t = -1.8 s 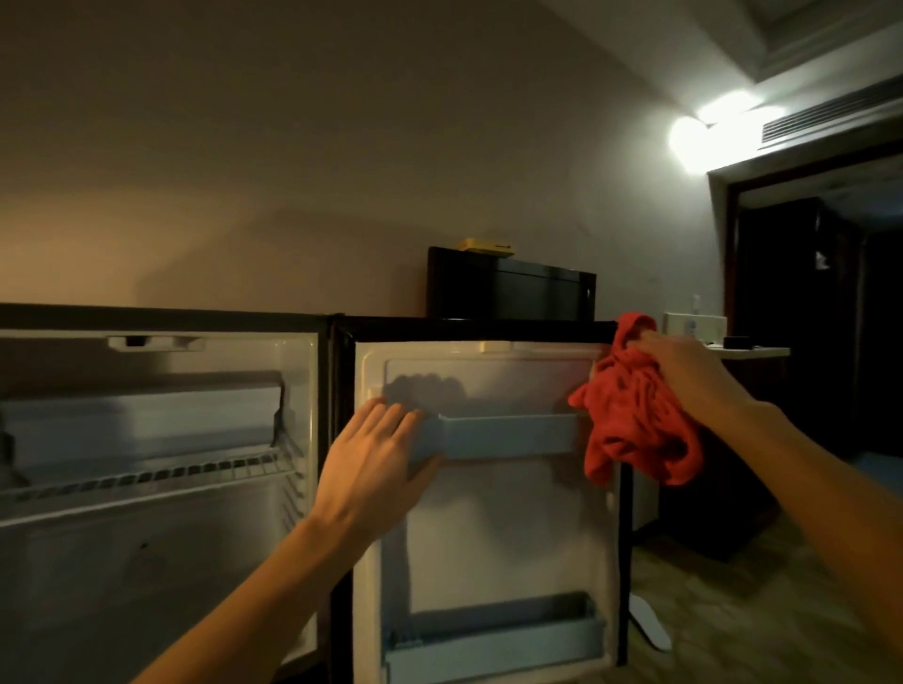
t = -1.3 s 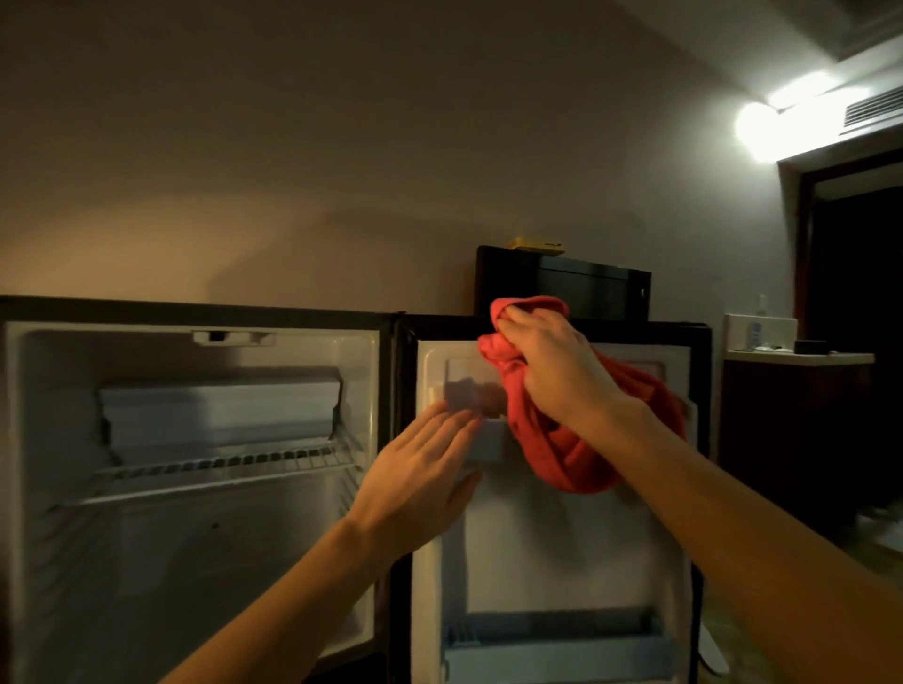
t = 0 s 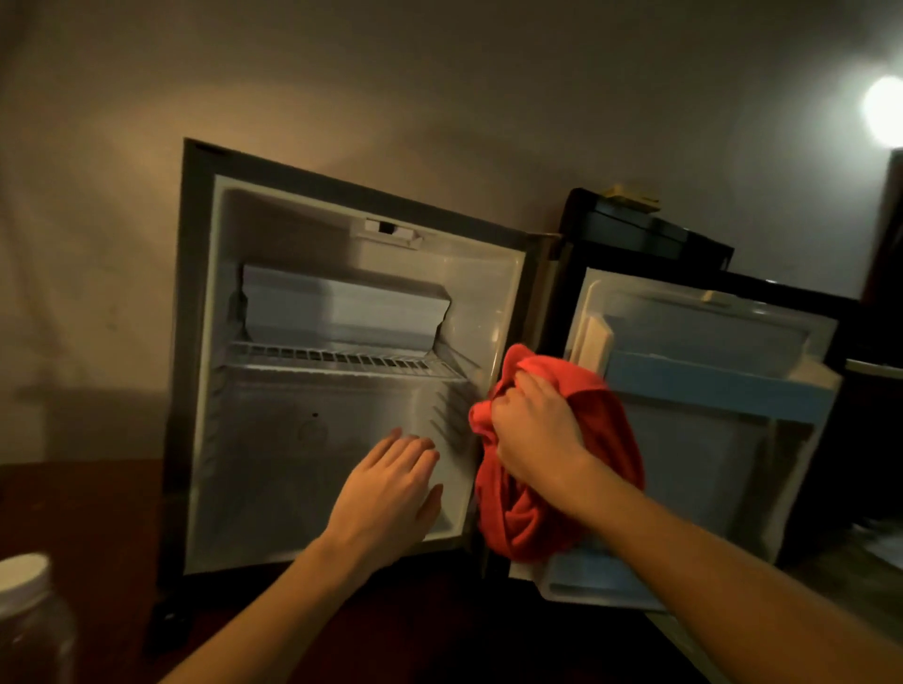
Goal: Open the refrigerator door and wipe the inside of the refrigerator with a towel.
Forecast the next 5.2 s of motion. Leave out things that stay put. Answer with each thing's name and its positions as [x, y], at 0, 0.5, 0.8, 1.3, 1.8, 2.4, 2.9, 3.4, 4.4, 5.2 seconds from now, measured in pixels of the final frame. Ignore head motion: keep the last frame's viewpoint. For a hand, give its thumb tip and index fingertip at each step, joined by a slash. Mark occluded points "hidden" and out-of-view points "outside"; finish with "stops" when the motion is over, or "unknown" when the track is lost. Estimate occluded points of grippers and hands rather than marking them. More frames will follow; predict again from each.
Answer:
red towel: [550, 458] [523, 467] [539, 367] [500, 548] [487, 594] [498, 491] [483, 564] [479, 583] [479, 523] [375, 612]
left hand: [440, 493]/[435, 465] [443, 486]/[440, 461] [451, 446]/[444, 421] [414, 494]/[410, 473] [413, 537]/[404, 520] [399, 531]/[390, 519] [412, 537]/[402, 524] [399, 553]/[391, 541] [402, 505]/[393, 488] [325, 590]/[312, 544]
right hand: [495, 435]/[496, 421] [529, 433]/[529, 394] [527, 300]/[526, 270] [492, 522]/[489, 513] [464, 585]/[461, 581] [519, 392]/[523, 381] [495, 494]/[510, 480] [498, 527]/[494, 518] [492, 436]/[499, 446] [322, 545]/[331, 561]

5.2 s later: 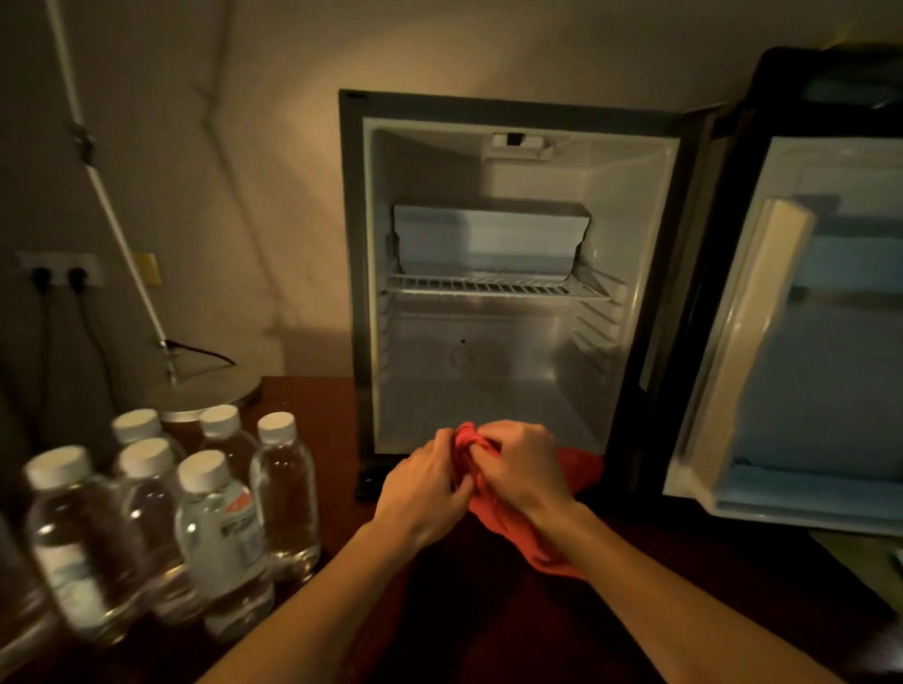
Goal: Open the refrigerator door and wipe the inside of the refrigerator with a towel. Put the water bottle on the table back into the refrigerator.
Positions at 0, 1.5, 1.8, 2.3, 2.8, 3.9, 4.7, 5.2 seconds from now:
red towel: [519, 496] [435, 568] [433, 550] [394, 522] [360, 508] [369, 502] stops
water bottle with red-marked label: [223, 543] [223, 543] [223, 543] [223, 543] [223, 543] [231, 539] [416, 438] [443, 364]
clear water bottle with white cap: [285, 496] [285, 496] [285, 496] [285, 496] [285, 496] [296, 496] [476, 428] [483, 366]
left hand: [476, 473]/[464, 437] [409, 564]/[419, 499] [415, 529]/[396, 468] [398, 497]/[384, 439] [357, 536]/[356, 507] [280, 539]/[199, 516] [446, 458]/[402, 424] [465, 374]/[438, 350]
right hand: [471, 435]/[480, 451] [435, 574]/[427, 529] [430, 551]/[423, 523] [384, 499]/[383, 475] [360, 507]/[370, 455] [270, 541]/[291, 474] [461, 457]/[487, 405] [466, 378]/[489, 348]

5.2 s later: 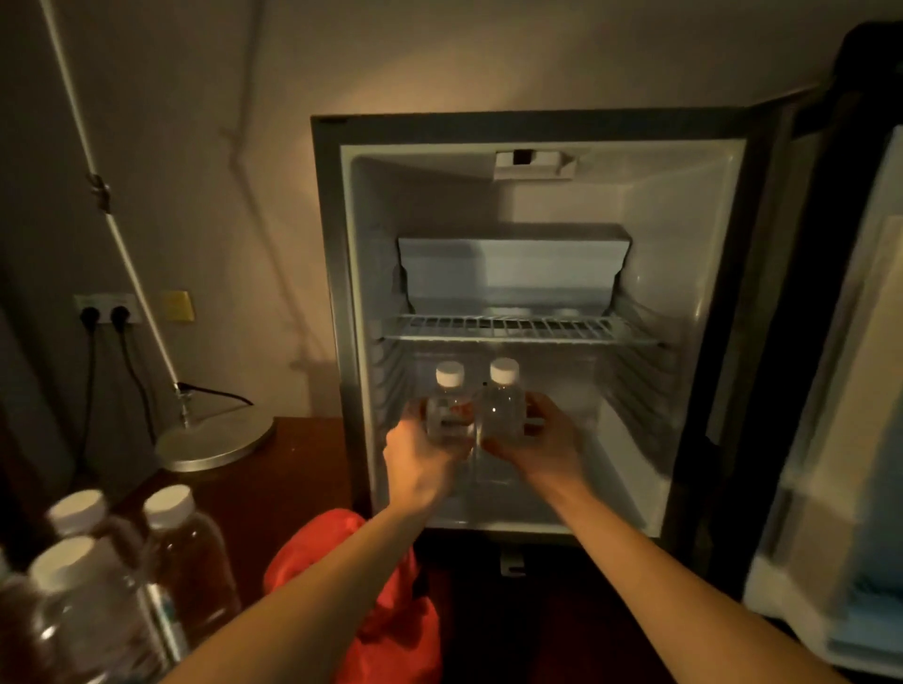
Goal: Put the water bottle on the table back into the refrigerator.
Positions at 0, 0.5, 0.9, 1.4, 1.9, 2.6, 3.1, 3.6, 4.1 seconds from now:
water bottle with red-marked label: [450, 423] [438, 397] stops
clear water bottle with white cap: [501, 422] [484, 400] [479, 397] [481, 390] stops
water bottle with white and blue label: [92, 621] [92, 621] [92, 621] [92, 621] [92, 621] [125, 618] [140, 635] [312, 532] [443, 431]
water bottle with white and blue label: [190, 571] [190, 571] [190, 571] [190, 571] [190, 571] [185, 587] [216, 601] [418, 518] [497, 432]
left hand: [475, 436]/[444, 406] [457, 400]/[441, 388] [454, 405]/[414, 377] [449, 454]/[430, 422] [271, 662]/[259, 616] [138, 659]/[61, 589] [157, 668]/[82, 601] [349, 573]/[278, 493] [468, 452]/[426, 405]
right hand: [477, 439]/[507, 402] [470, 404]/[480, 389] [462, 400]/[480, 384] [473, 459]/[490, 431] [308, 649]/[337, 579] [140, 647]/[204, 527] [190, 644]/[224, 564] [388, 558]/[431, 495] [467, 443]/[498, 417]

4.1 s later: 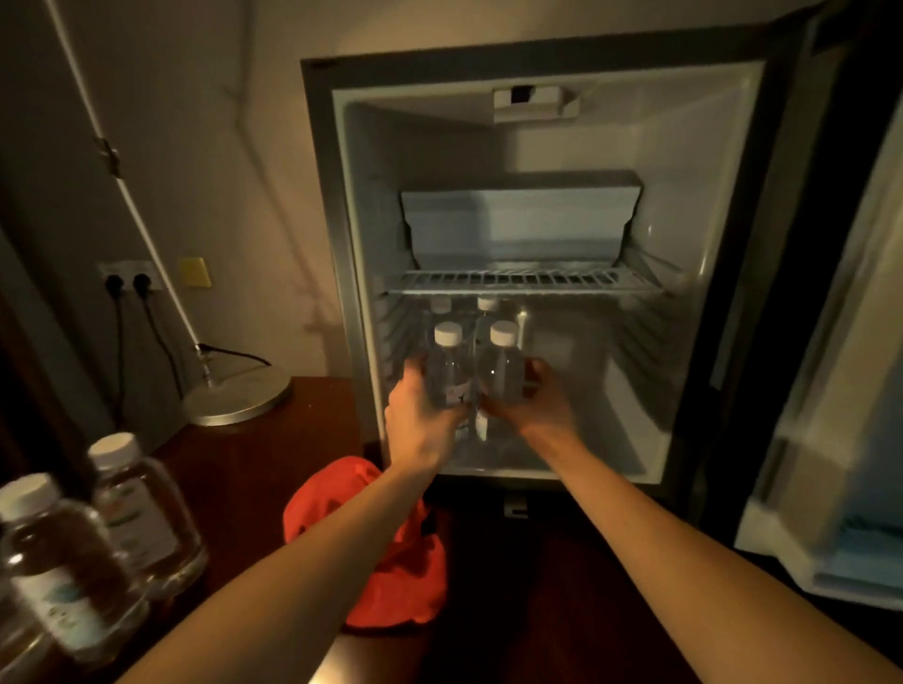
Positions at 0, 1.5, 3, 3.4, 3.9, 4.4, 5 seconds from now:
water bottle with white and blue label: [449, 384] [439, 368] stops
water bottle with white and blue label: [501, 384] [481, 365] stops
water bottle with white and blue label: [68, 571] [68, 571] [369, 478] [527, 413] [540, 358] [540, 352] [543, 346]
water bottle with pale label: [145, 518] [145, 518] [479, 433] [595, 394] [582, 357] [585, 352] [586, 343]
left hand: [472, 403]/[431, 358] [110, 628]/[78, 587] [409, 512]/[354, 450] [555, 442]/[518, 400] [558, 379]/[528, 355] [556, 382]/[532, 360] [450, 485]/[424, 457]
right hand: [471, 394]/[502, 369] [210, 592]/[255, 507] [446, 472]/[500, 412] [571, 417]/[602, 380] [561, 367]/[577, 357] [565, 369]/[584, 351] [476, 474]/[523, 427]

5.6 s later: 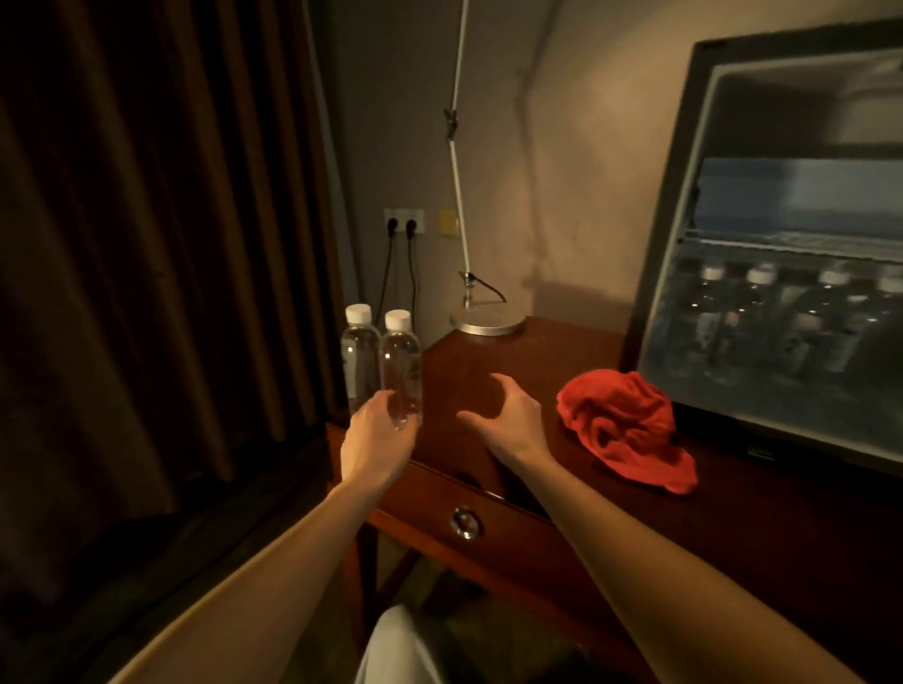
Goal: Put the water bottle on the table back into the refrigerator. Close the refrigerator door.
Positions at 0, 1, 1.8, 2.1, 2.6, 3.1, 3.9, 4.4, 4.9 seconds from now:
red towel: [624, 426] [624, 426] [624, 426] [624, 426] [624, 426] [624, 426] [624, 426] [603, 412] [510, 386]
water bottle with pale label: [361, 361] [412, 354] [794, 364] [817, 347] [815, 337] stops
clear water bottle with white cap: [401, 368] [474, 357] [875, 376] [875, 361] [879, 346] [874, 350] stops
left hand: [416, 410]/[397, 392] [438, 381]/[402, 355] [823, 410]/[775, 374] [836, 385]/[797, 347] [831, 374]/[792, 341] [821, 386]/[791, 358] [696, 465]/[686, 418] [631, 464]/[629, 438] [532, 413]/[529, 397]
right hand: [457, 414]/[492, 373] [450, 379]/[478, 365] [819, 385]/[881, 375] [829, 374]/[878, 370] [840, 368]/[862, 348] [832, 381]/[878, 371] [727, 475]/[765, 443] [637, 467]/[644, 407] [532, 426]/[525, 387]

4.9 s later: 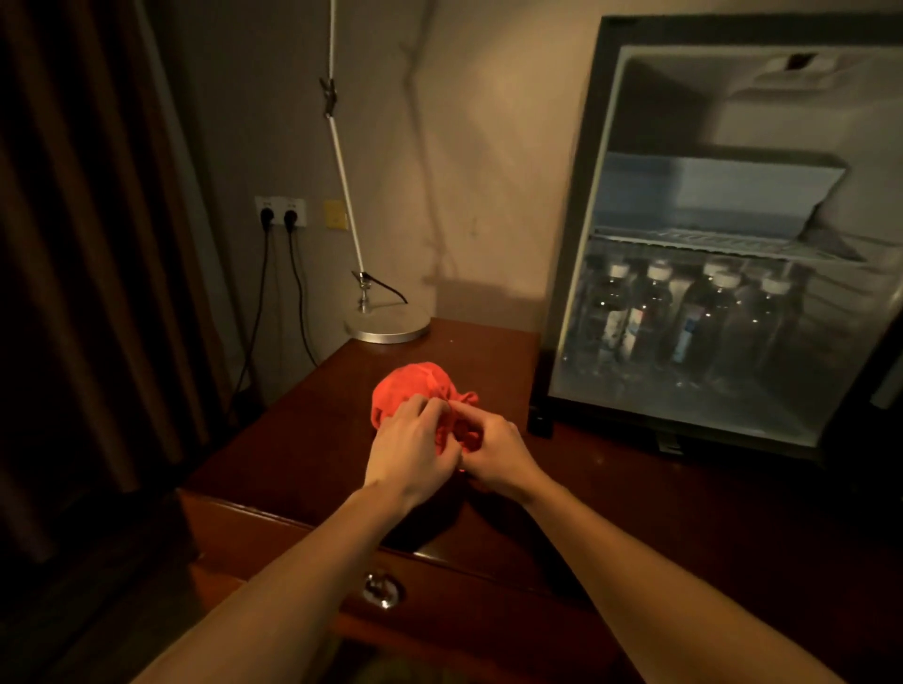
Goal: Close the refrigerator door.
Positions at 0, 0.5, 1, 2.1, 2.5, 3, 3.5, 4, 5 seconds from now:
mini refrigerator door: outside outside outside outside outside [826, 362] [719, 272] [691, 260] [715, 278]
left hand: [451, 440]/[445, 419] [567, 461]/[555, 427] outside outside outside [785, 559]/[757, 533] [620, 471]/[617, 425] [658, 413]/[657, 355] [696, 277]/[687, 248]
right hand: [453, 455]/[440, 407] [572, 457]/[597, 403] outside outside unknown

